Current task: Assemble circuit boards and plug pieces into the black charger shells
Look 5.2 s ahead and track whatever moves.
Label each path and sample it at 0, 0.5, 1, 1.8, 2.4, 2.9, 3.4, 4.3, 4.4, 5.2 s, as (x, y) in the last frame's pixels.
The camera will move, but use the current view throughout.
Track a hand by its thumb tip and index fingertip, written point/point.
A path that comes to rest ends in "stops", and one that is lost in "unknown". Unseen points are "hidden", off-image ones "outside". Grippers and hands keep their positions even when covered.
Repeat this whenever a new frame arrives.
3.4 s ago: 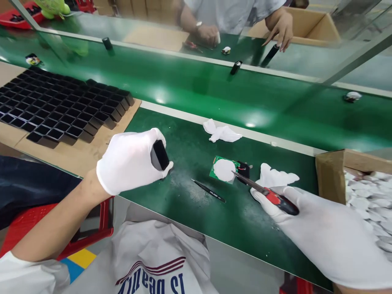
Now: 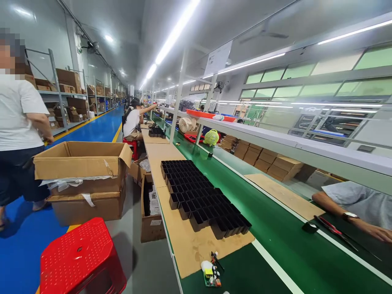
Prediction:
circuit board with black plug piece: (211, 272) (211, 272) (211, 272) (211, 272) (211, 272) (211, 286) (209, 288) outside stops

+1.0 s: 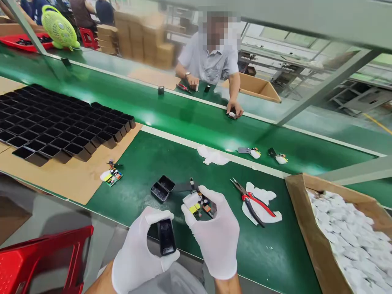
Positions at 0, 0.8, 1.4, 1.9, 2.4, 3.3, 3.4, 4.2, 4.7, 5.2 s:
black charger shell: (166, 237) (155, 236) (139, 191) (139, 191) (139, 191) (144, 198) (140, 195) (143, 193) stops
circuit board with black plug piece: (198, 203) (193, 209) (215, 189) (215, 186) (211, 190) (219, 183) (211, 189) (204, 188) stops
circuit board with black plug piece: (111, 175) (111, 175) (111, 175) (115, 173) (117, 175) (120, 176) stops
circuit board with black plug piece: (279, 158) (279, 158) (279, 158) (279, 158) (279, 158) (279, 158) (279, 158) (198, 126) (208, 104) (210, 122)
circuit board with grey plug piece: (253, 152) (253, 152) (253, 152) (253, 152) (253, 152) (253, 152) (253, 152) (253, 152) (175, 118) (174, 120)
left hand: (165, 242)/(171, 216) (157, 239)/(158, 214) (132, 193)/(122, 173) (120, 182)/(112, 169) (123, 180)/(117, 172) (151, 207)/(146, 184) (148, 203)/(143, 183) (153, 143)/(153, 137) (178, 125)/(175, 120) (170, 139)/(168, 126)
right hand: (191, 202)/(198, 187) (184, 208)/(201, 186) (202, 185)/(212, 180) (199, 182)/(212, 181) (200, 187)/(210, 183) (204, 190)/(209, 180) (198, 189)/(205, 181) (202, 131)/(207, 130) (203, 123)/(218, 113) (204, 139)/(215, 131)

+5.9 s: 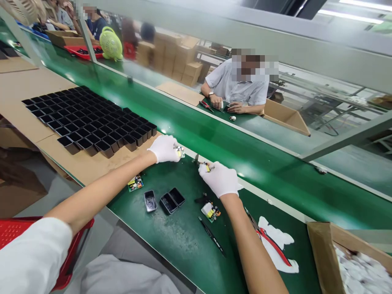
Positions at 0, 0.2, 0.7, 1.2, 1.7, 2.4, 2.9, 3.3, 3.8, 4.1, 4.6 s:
black charger shell: (150, 201) (150, 201) (150, 201) (150, 200) (148, 220) (145, 227) (144, 228) (143, 228) (144, 227) (145, 225) (148, 221)
circuit board with black plug piece: (205, 167) (205, 160) (185, 164) (174, 170) (142, 215) (127, 214) (130, 215) (129, 214) (132, 213) (131, 210) (115, 195)
circuit board with grey plug piece: (179, 152) (185, 136) (117, 94) stops
left hand: (179, 154)/(175, 150) (185, 139)/(183, 132) (168, 154)/(168, 148) (157, 210)/(152, 186) (159, 240)/(154, 201) (159, 247)/(158, 205) (160, 246)/(160, 205) (159, 245)/(158, 206) (158, 242)/(158, 205) unknown
right hand: (203, 166)/(209, 174) (202, 160)/(210, 167) (184, 170)/(196, 174) (184, 175)/(191, 177) (155, 245)/(163, 200) (154, 243)/(158, 217) (153, 242)/(157, 217) (150, 245)/(156, 217) (148, 245)/(155, 219) (146, 240)/(155, 218) (145, 238)/(155, 209)

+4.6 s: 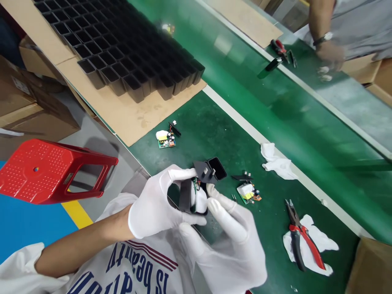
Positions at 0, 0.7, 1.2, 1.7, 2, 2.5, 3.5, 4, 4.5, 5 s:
black charger shell: (189, 197) (185, 182) (135, 129) (124, 122) (129, 120) (133, 122) (127, 120) (125, 118) (127, 121) (126, 118)
circuit board with black plug piece: (199, 194) (169, 145) (149, 113) (131, 112) (136, 114) (139, 120) hidden hidden hidden hidden
left hand: (206, 217)/(198, 175) (187, 201)/(178, 159) (127, 149)/(106, 111) (129, 129)/(119, 110) (135, 123)/(127, 111) (138, 132)/(132, 113) (139, 124)/(129, 113) (131, 118)/(124, 113) (135, 123)/(129, 115) (130, 114)/(130, 110)
right hand: (184, 214)/(210, 194) (195, 173)/(176, 161) (142, 135)/(148, 122) (129, 120)/(132, 108) (132, 121)/(136, 109) (146, 114)/(117, 90) (130, 117)/(125, 112) (127, 117)/(125, 112) (129, 118)/(122, 113) (131, 121)/(117, 107)

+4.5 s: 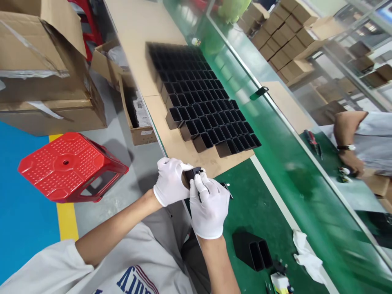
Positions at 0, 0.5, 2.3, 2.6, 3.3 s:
black charger shell: (190, 177) (194, 178) (256, 233) (283, 228) (320, 222)
left hand: (192, 177)/(191, 170) (197, 174)/(199, 172) (260, 249)/(267, 219) (269, 262)/(271, 240) (240, 254)/(253, 256)
right hand: (196, 178)/(194, 174) (197, 181)/(195, 170) (251, 230)/(234, 207) unknown

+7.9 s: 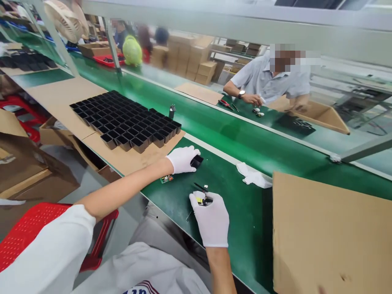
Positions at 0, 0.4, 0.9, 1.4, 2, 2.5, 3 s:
circuit board with black plug piece: (203, 198) (194, 193) (170, 183) (226, 240) (211, 221) (240, 233) hidden
circuit board with black plug piece: (167, 178) (166, 173) (160, 166) (164, 169) stops
pair of black charger shells: (196, 161) (190, 159) (190, 159) (190, 159) (190, 159) (201, 164) (213, 194)
left hand: (195, 170)/(199, 155) (165, 180)/(162, 166) (158, 171)/(155, 162) (204, 256)/(208, 220) (191, 186)/(188, 175) (205, 174)/(207, 158) (209, 205)/(213, 175)
right hand: (202, 189)/(204, 190) (187, 189)/(190, 187) (166, 179)/(167, 165) (218, 249)/(239, 230) (204, 232)/(216, 211) (229, 233)/(230, 215) unknown

